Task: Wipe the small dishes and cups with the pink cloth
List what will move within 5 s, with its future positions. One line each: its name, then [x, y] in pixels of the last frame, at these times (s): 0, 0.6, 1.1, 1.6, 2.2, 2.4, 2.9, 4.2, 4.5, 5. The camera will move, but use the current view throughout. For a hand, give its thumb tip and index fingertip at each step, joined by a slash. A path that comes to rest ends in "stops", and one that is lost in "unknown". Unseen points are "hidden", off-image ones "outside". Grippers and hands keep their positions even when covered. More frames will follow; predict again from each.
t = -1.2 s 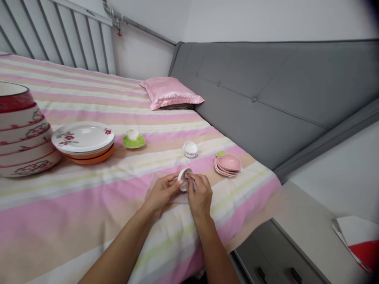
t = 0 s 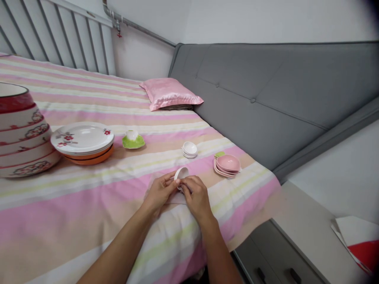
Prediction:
small white dish: [182, 174] [184, 182] [186, 186] [185, 185] [184, 176] [183, 174] [182, 178] [181, 179] [183, 176] [180, 174]
left hand: [182, 180]/[183, 170] [186, 182]/[188, 175] [188, 185]/[191, 176] [187, 185]/[190, 175] [181, 179]/[182, 167] [179, 177]/[180, 165] [182, 179]/[182, 169] [184, 184]/[186, 174] [179, 176]/[184, 176] [175, 174]/[178, 179]
right hand: [185, 184]/[178, 182] [194, 179]/[189, 174] [195, 179]/[192, 169] [194, 178]/[192, 170] [192, 178]/[193, 170] [190, 179]/[191, 170] [197, 178]/[200, 173] [186, 183]/[181, 174] [183, 185]/[178, 177] [178, 189]/[171, 183]

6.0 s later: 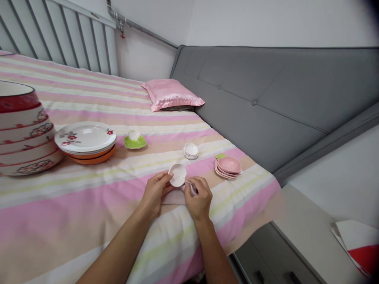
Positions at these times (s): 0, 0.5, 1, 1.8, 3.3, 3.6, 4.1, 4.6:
small white dish: [177, 175] [184, 183] [182, 175] [185, 183] [186, 183] [187, 181] [185, 177] [186, 182]
left hand: [175, 174]/[177, 172] [185, 183]/[188, 178] [182, 179]/[185, 176] [186, 184]/[188, 176] [187, 184]/[189, 176] [187, 185]/[189, 178] [185, 182]/[187, 173] [187, 184]/[189, 176]
right hand: [190, 184]/[187, 179] [189, 183]/[186, 176] [183, 189]/[176, 182] [190, 183]/[188, 176] [190, 184]/[189, 179] [188, 186]/[183, 180] [185, 186]/[180, 183] [191, 183]/[188, 179]

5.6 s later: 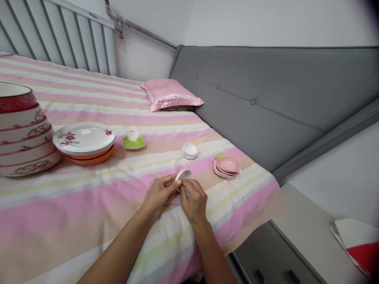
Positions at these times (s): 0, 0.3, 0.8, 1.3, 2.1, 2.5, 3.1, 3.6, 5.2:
small white dish: [184, 177] [184, 178] [185, 184] [185, 180] [184, 179] [185, 184] [185, 179] [171, 170] hidden
pink cloth: [176, 199] [177, 198] [179, 201] [177, 200] [178, 199] [179, 201] [176, 200] [174, 193] [167, 192]
left hand: [183, 181]/[185, 173] [184, 182]/[185, 173] [186, 184]/[189, 177] [185, 183]/[188, 177] [185, 183]/[186, 174] [186, 184]/[188, 177] [185, 183]/[187, 177] [166, 168]/[170, 170] unknown
right hand: [184, 186]/[179, 183] [187, 184]/[183, 180] [189, 184]/[187, 179] [186, 186]/[180, 182] [188, 183]/[185, 179] [189, 183]/[186, 179] [185, 186]/[179, 183] [193, 182]/[190, 178] [191, 182]/[187, 178]

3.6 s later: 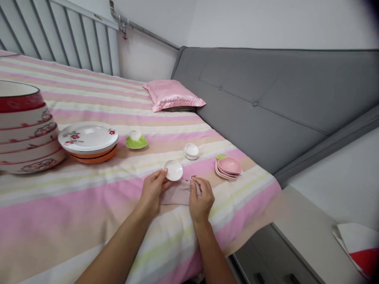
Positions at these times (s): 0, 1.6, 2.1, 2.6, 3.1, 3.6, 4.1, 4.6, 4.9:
small white dish: [173, 170] hidden hidden [135, 142] stops
small white dish: [191, 149] [191, 149] [191, 149] [191, 149] [191, 149] [187, 147] [184, 144] [150, 155] [152, 157]
pink cloth: [176, 193] [169, 191] [170, 191] [169, 190] [168, 187] [168, 179] [165, 173] [155, 169] [155, 169]
right hand: [195, 183]/[192, 178] [192, 182]/[189, 178] [192, 182]/[189, 178] [191, 183]/[188, 179] [190, 174]/[185, 178] [184, 149]/[185, 148] [180, 145]/[179, 145] [149, 157]/[150, 154] [155, 150]/[156, 146]

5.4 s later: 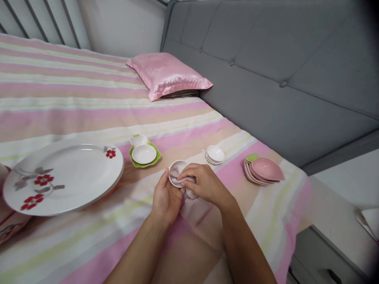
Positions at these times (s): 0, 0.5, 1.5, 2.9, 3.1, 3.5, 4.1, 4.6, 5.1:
pink cloth: [194, 201] [194, 205] stops
left hand: [170, 169]/[178, 167] [170, 169]/[178, 163] [170, 170]/[178, 170] [171, 170]/[179, 167] [170, 169]/[178, 165] [168, 166]/[171, 159] [174, 167]/[176, 160] [175, 167]/[180, 165] [172, 166]/[181, 166]
right hand: [184, 181]/[177, 181] [182, 169]/[175, 165] [178, 176]/[171, 179] [179, 170]/[174, 169] [184, 173]/[178, 169] [179, 180]/[173, 179] [186, 170]/[182, 168] [184, 164]/[179, 164] [176, 174]/[172, 171]

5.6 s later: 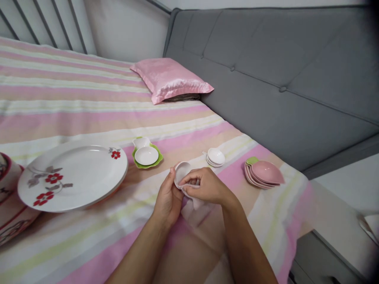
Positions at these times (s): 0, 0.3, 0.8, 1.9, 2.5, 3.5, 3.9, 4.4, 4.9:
pink cloth: [195, 207] [199, 204] [193, 207] [196, 205] [193, 204] [197, 205] [199, 192] [196, 198] [199, 192]
left hand: [175, 167]/[182, 163] [176, 168]/[177, 161] [176, 168]/[179, 160] [174, 167]/[175, 159] [175, 166]/[181, 161] [176, 168]/[181, 161] [190, 175]/[180, 161] [187, 187]/[177, 162] [190, 187]/[180, 163]
right hand: [187, 187]/[178, 186] [196, 178]/[190, 176] [185, 169]/[176, 167] [190, 185]/[182, 183] [186, 169]/[180, 163] [197, 182]/[190, 183] [202, 162]/[200, 156] [183, 173]/[177, 168] [200, 163]/[194, 156]

